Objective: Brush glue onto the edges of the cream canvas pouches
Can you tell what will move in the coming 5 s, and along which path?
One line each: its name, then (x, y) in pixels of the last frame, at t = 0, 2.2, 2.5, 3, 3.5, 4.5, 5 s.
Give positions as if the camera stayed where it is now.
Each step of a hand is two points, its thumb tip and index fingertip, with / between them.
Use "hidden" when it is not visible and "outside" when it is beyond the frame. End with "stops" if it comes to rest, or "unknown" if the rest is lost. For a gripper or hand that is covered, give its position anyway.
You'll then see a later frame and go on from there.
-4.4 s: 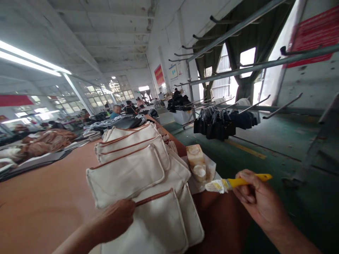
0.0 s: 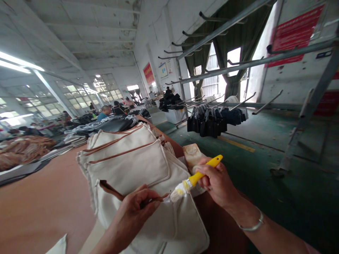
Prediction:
yellow-handled glue brush: (196, 179) (252, 178) (223, 186) (194, 188) (199, 184) hidden hidden
cream canvas pouch: (135, 220) (144, 247) (149, 240) (150, 237) (150, 238) outside outside
left hand: (161, 201)/(162, 205) (142, 224)/(136, 240) (162, 206)/(159, 205) (174, 206)/(176, 209) (176, 211)/(176, 218) (158, 245)/(148, 248) outside
right hand: (197, 168)/(199, 173) (256, 169)/(262, 179) (225, 178)/(230, 186) (194, 178)/(198, 182) (198, 176)/(200, 180) unknown

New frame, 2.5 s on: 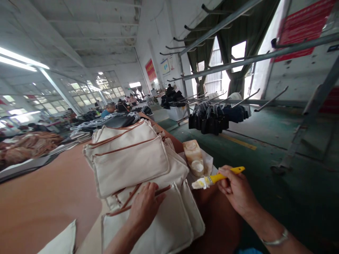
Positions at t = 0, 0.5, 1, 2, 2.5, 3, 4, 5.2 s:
yellow-handled glue brush: (217, 178) (190, 180) (195, 176) hidden hidden (210, 185) (202, 160) (199, 168)
cream canvas pouch: (148, 224) (149, 223) (149, 223) (154, 253) outside (62, 235) stops
cream canvas pouch: (131, 167) (131, 167) (131, 167) (131, 167) (131, 167) (131, 167) (154, 202) (156, 216)
left hand: (160, 195)/(158, 195) (172, 195)/(174, 198) (173, 199)/(174, 206) (157, 229)/(147, 231) outside (108, 171)/(110, 163) (154, 184)/(150, 192) (173, 195)/(175, 202)
right hand: (220, 170)/(224, 178) (191, 170)/(194, 174) (195, 169)/(196, 173) unknown

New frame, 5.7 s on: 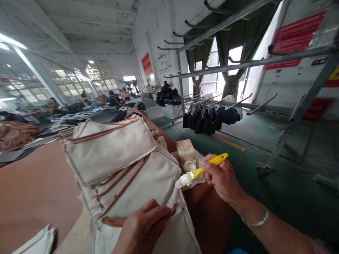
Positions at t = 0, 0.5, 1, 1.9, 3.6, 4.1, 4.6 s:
yellow-handled glue brush: (200, 171) (196, 181) (193, 183) (188, 186) (169, 189) hidden hidden
cream canvas pouch: (146, 234) (148, 240) (183, 253) (129, 239) outside outside outside
left hand: (169, 217)/(173, 221) (168, 224)/(167, 233) (144, 150)/(158, 186) (118, 216)/(112, 221) (154, 226)/(149, 234) outside (24, 248)/(23, 239)

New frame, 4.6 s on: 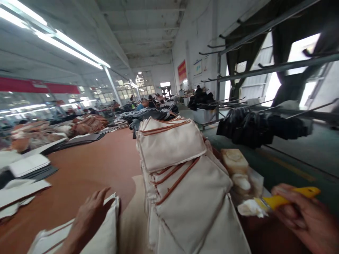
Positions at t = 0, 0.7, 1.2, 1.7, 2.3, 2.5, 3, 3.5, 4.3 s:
yellow-handled glue brush: hidden (299, 199) (275, 173) (287, 175) (307, 192) (293, 205) outside (301, 203) (246, 179)
cream canvas pouch: (79, 233) (135, 195) stops
cream canvas pouch: (192, 201) (225, 186) (271, 224) (274, 237) outside outside hidden (191, 218) (223, 225)
left hand: (115, 198)/(113, 191) (215, 167)/(213, 167) (239, 206)/(240, 199) (246, 218)/(245, 221) (249, 231)/(246, 232) (246, 224)/(246, 227) (199, 142)/(211, 184) (185, 184)/(184, 178) (217, 202)/(217, 207)

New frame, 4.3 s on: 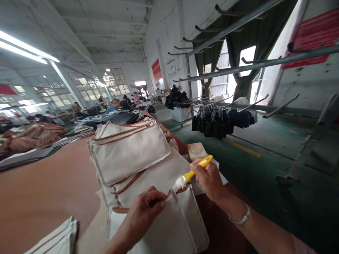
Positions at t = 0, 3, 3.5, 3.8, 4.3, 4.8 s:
yellow-handled glue brush: (192, 174) hidden hidden hidden (224, 175) (216, 167)
cream canvas pouch: (131, 154) (135, 158) (136, 165) (139, 169) (141, 175) (162, 205)
left hand: (168, 201)/(169, 207) (142, 144)/(141, 145) (146, 149)/(147, 150) (160, 152)/(157, 149) (162, 161)/(163, 161) (180, 184)/(181, 188)

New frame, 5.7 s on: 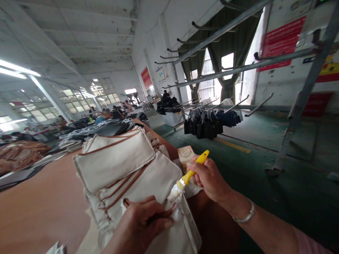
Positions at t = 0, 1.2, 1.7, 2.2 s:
yellow-handled glue brush: (189, 176) (228, 169) (199, 166) (197, 173)
cream canvas pouch: (156, 233) (145, 224) (153, 215) (152, 216)
right hand: (190, 163)/(194, 170) (231, 160)/(232, 167) (200, 160)/(202, 165) (197, 174)/(196, 176)

